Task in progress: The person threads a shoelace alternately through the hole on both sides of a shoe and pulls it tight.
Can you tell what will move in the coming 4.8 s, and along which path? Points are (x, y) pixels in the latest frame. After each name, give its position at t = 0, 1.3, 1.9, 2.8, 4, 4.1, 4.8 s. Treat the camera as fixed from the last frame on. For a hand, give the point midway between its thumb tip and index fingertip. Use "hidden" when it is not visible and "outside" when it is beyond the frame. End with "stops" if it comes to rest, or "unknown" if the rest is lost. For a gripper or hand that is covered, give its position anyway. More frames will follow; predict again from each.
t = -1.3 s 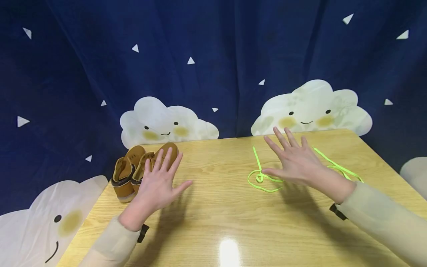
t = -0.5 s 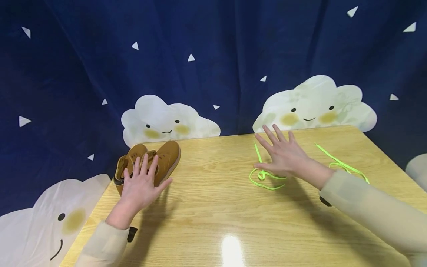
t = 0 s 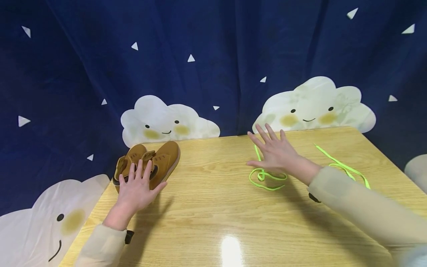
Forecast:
tan leather shoe: (159, 165) (159, 165) (159, 165) (162, 167) (181, 168) (182, 168) (183, 172)
left hand: (161, 172) (148, 175) (151, 177) (157, 176) (164, 175) stops
right hand: (250, 148) (237, 152) (230, 151) (220, 149) (212, 153) (211, 155) (205, 164)

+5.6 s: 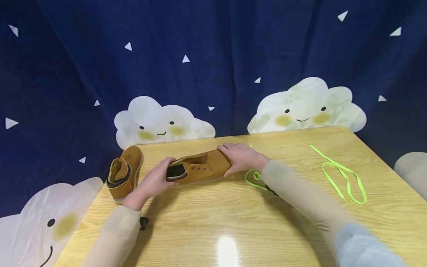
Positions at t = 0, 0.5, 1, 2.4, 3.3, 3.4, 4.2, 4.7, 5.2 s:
tan leather shoe: (198, 168) (217, 167) (229, 166) (236, 169) (232, 169) (232, 169) (234, 170) stops
left hand: (180, 172) (199, 167) (210, 165) (219, 167) (216, 167) (218, 165) (230, 165) stops
right hand: (222, 162) (242, 163) (254, 164) (262, 169) (257, 168) (257, 168) (257, 167) (269, 165) (276, 170)

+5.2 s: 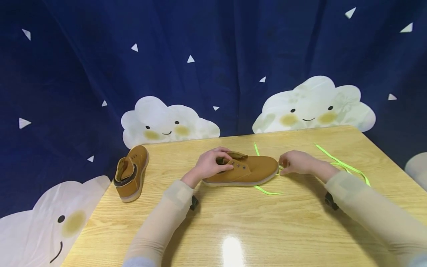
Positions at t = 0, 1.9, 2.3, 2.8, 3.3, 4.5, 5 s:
neon green shoelace: (264, 190) (301, 184) (302, 184) (301, 183) (301, 183) (315, 176) (314, 175)
right hand: (281, 170) (322, 174) (302, 156) (300, 158) (297, 157) (293, 133) (293, 136)

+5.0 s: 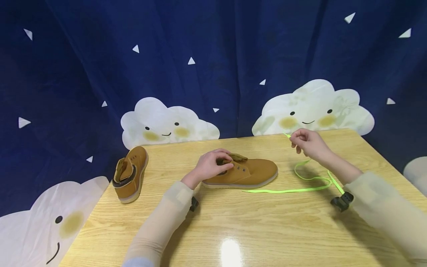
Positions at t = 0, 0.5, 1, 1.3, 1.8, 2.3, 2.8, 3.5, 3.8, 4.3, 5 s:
neon green shoelace: (314, 178) (317, 178) (302, 183) (298, 189) (315, 179) stops
right hand: (292, 138) (287, 147) (275, 159) (269, 163) (257, 173) (252, 176) (249, 174) (249, 172) (246, 170) (248, 172) (245, 169)

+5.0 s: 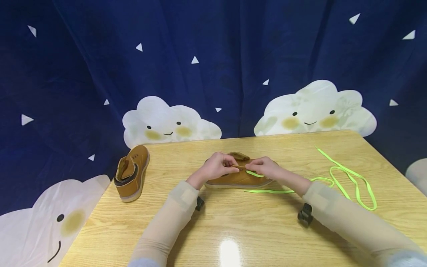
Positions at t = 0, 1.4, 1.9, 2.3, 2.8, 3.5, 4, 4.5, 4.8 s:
neon green shoelace: (316, 179) (275, 191) (276, 186) (273, 185) (261, 182) (251, 170) (255, 164) (266, 159) (267, 160)
right hand: (248, 169) (248, 168) (257, 153) (270, 136) (293, 121) (318, 112) (335, 110) (354, 110) (355, 111)

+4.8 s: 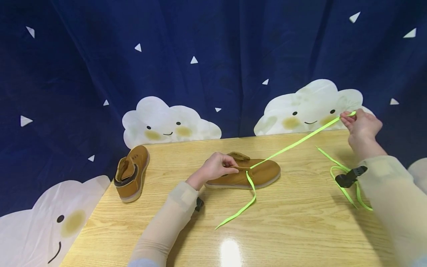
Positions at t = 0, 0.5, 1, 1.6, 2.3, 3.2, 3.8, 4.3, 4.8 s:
neon green shoelace: (268, 159) (264, 161) (264, 161) (261, 161) (258, 172) (253, 175) (254, 175) (257, 171) (257, 173)
left hand: (240, 171) (241, 163) (241, 153) (240, 153) (240, 152) (240, 154) stops
right hand: (355, 111) (322, 116) (283, 139) (268, 150) (254, 160) (249, 160) (250, 160) (254, 155) (255, 167)

